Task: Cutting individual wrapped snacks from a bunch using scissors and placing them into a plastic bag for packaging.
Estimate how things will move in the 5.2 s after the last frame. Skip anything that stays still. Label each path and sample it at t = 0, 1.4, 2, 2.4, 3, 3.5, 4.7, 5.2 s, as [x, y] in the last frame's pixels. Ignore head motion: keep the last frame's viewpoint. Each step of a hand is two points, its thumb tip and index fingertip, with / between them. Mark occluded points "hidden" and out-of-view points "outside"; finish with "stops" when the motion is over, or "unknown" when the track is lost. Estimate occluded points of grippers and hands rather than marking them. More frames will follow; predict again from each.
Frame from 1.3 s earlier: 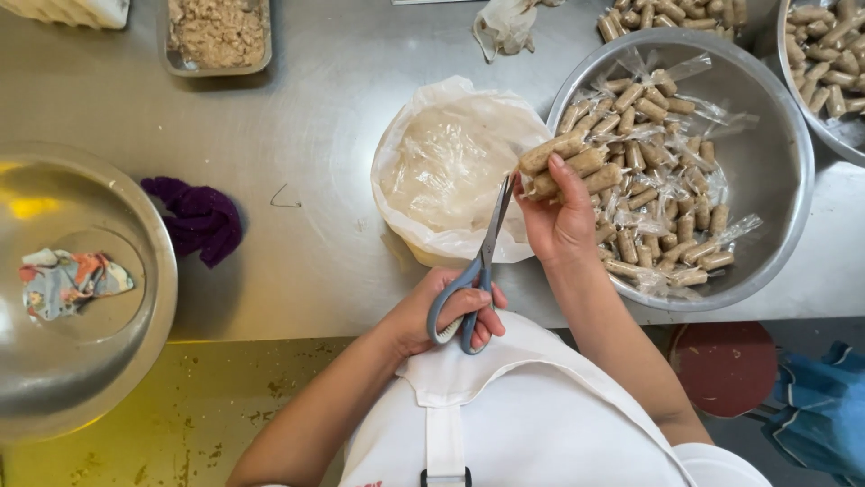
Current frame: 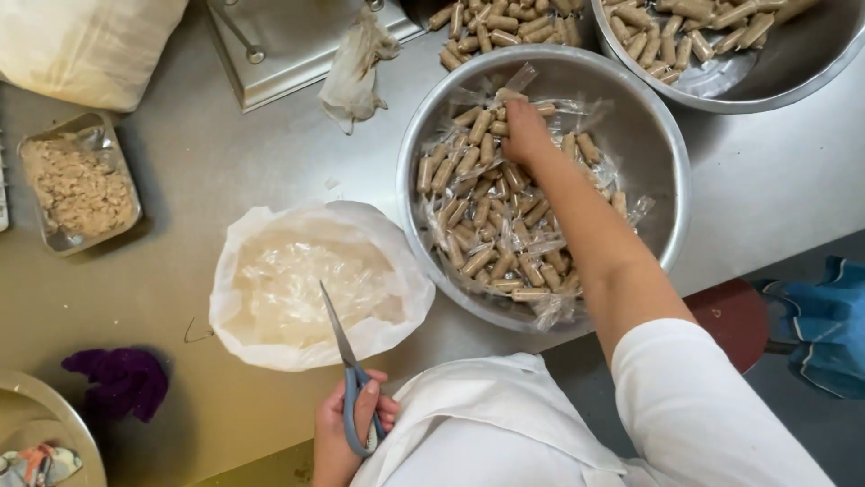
blue-handled scissors: [353, 371] [422, 324] [413, 353] [397, 377] [330, 409] [316, 404] stops
bunch of wrapped brown snacks: [511, 101] [577, 153] [514, 164] [484, 219] [388, 287] [373, 292] [353, 307] [350, 316]
left hand: [374, 380]/[386, 381] [446, 335]/[449, 334] [433, 377]/[427, 365] [411, 401]/[400, 378] [336, 455]/[327, 439] [321, 450]/[310, 439] [313, 446]/[311, 436] [315, 446]/[306, 441]
right hand: [506, 143]/[507, 105] [569, 170]/[580, 151] [513, 191]/[522, 158] [474, 257]/[467, 211] [393, 331]/[381, 282] [377, 333]/[364, 281] [366, 330]/[341, 298] [365, 336]/[337, 306]

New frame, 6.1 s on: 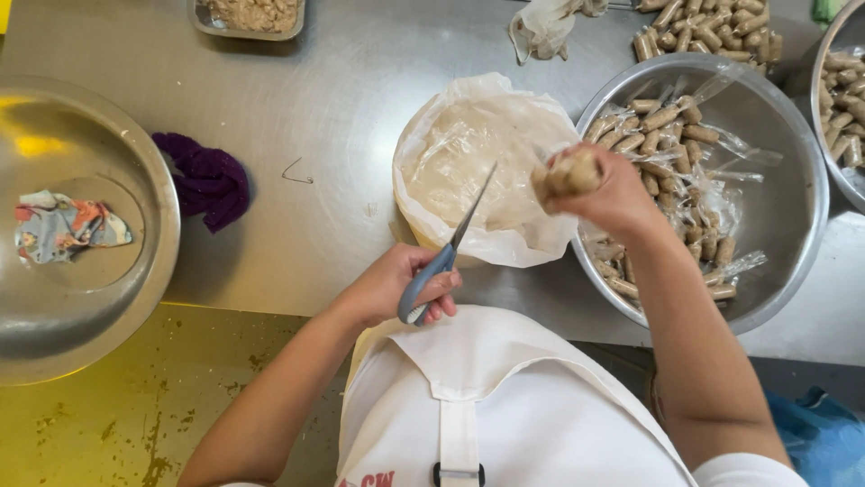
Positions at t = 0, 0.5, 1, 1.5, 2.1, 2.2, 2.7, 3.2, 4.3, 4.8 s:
blue-handled scissors: [449, 250] [521, 263] [504, 257] [502, 255] [492, 255] [491, 254] [474, 269] [464, 259] [422, 137] [428, 126]
bunch of wrapped brown snacks: [566, 177] [596, 128] [581, 140] [589, 146] [580, 159] [576, 161] [547, 178] [543, 183] hidden hidden
left hand: [461, 280]/[459, 286] [529, 295]/[530, 308] [514, 284]/[514, 298] [513, 284]/[512, 298] [506, 291]/[508, 298] [503, 287]/[507, 295] [472, 311]/[460, 302] [465, 294]/[462, 296] [430, 166]/[410, 135] [455, 161]/[435, 119]
right hand: [555, 203]/[552, 161] [595, 121]/[583, 108] [579, 131]/[573, 122] [587, 137]/[577, 132] [560, 157]/[584, 146] [552, 161]/[578, 147] [521, 188]/[543, 162] [531, 195]/[548, 167] [492, 211]/[466, 181] [498, 181]/[486, 151]

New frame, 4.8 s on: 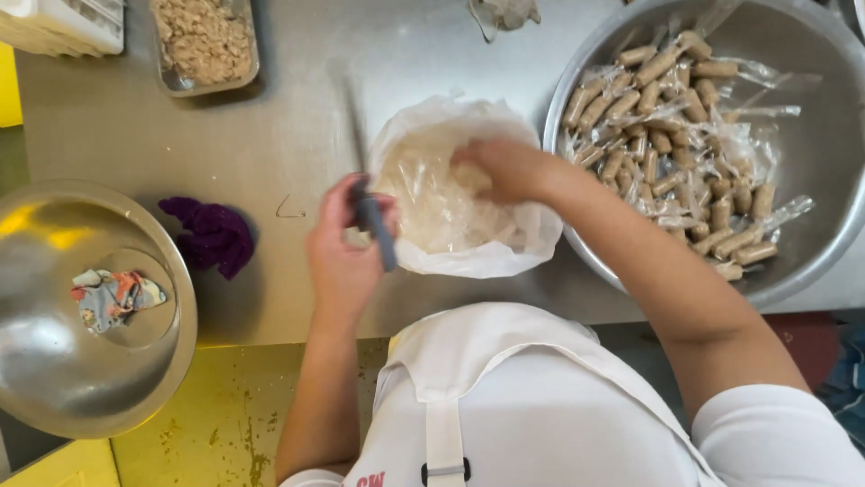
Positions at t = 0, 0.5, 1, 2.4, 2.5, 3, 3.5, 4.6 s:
blue-handled scissors: [362, 189] [420, 228] [402, 258] [564, 253] [573, 265] [572, 259] [568, 257] [568, 268]
bunch of wrapped brown snacks: hidden hidden hidden [737, 182] [723, 189] [789, 160] [790, 177] [743, 142]
left hand: [399, 215]/[368, 181] [436, 257]/[420, 227] [426, 282]/[407, 254] [563, 278]/[565, 255] [567, 278]/[571, 254] [570, 280]/[570, 252] [563, 277]/[566, 247] [532, 289]/[562, 261]
right hand: [475, 198]/[459, 168] [487, 208]/[468, 211] [633, 213]/[623, 211] [730, 204]/[767, 179] [706, 206]/[748, 181] [762, 198]/[782, 168] [742, 204]/[769, 185] [734, 165]/[759, 145]

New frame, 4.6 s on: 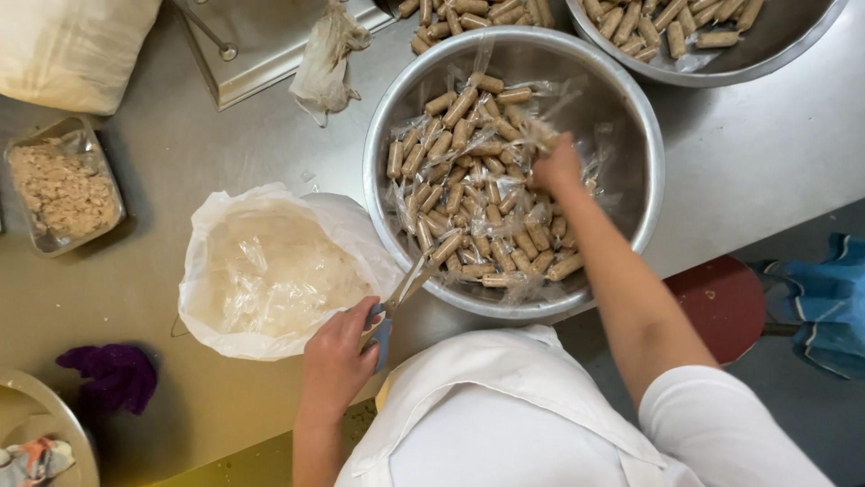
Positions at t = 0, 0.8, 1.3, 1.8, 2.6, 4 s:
blue-handled scissors: [388, 307] [382, 314] [400, 310] [362, 340] [284, 385] [260, 392]
bunch of wrapped brown snacks: [545, 141] [622, 113] [567, 167] [514, 165] [312, 283] [297, 287]
left hand: [363, 336]/[374, 304] [379, 333]/[373, 308] [388, 331]/[389, 304] [388, 368]/[374, 342] [292, 428]/[284, 421] [272, 434]/[277, 430]
right hand: [546, 161]/[559, 139] [614, 149]/[615, 91] [559, 197]/[573, 161] [498, 190]/[509, 150] [325, 320]/[288, 266] [306, 270]/[271, 252]

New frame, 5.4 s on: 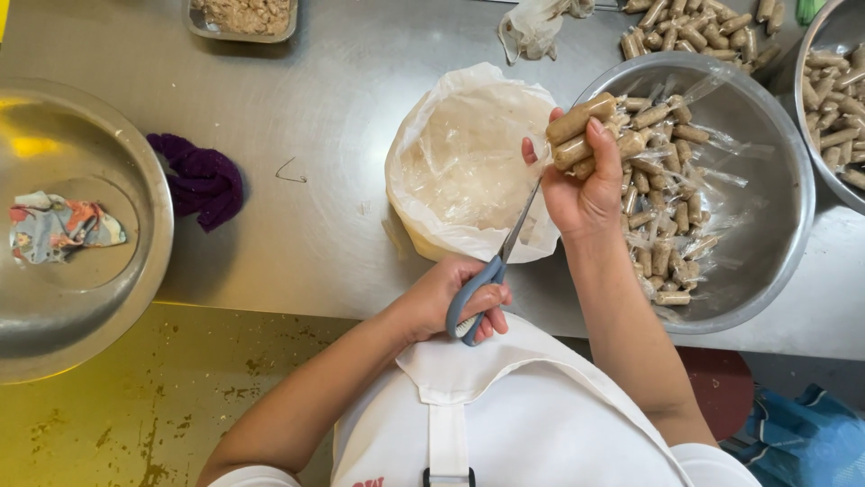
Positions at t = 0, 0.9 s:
bunch of wrapped brown snacks: [589, 135] [575, 156]
right hand: [590, 122]/[583, 117] [570, 139]/[571, 142]

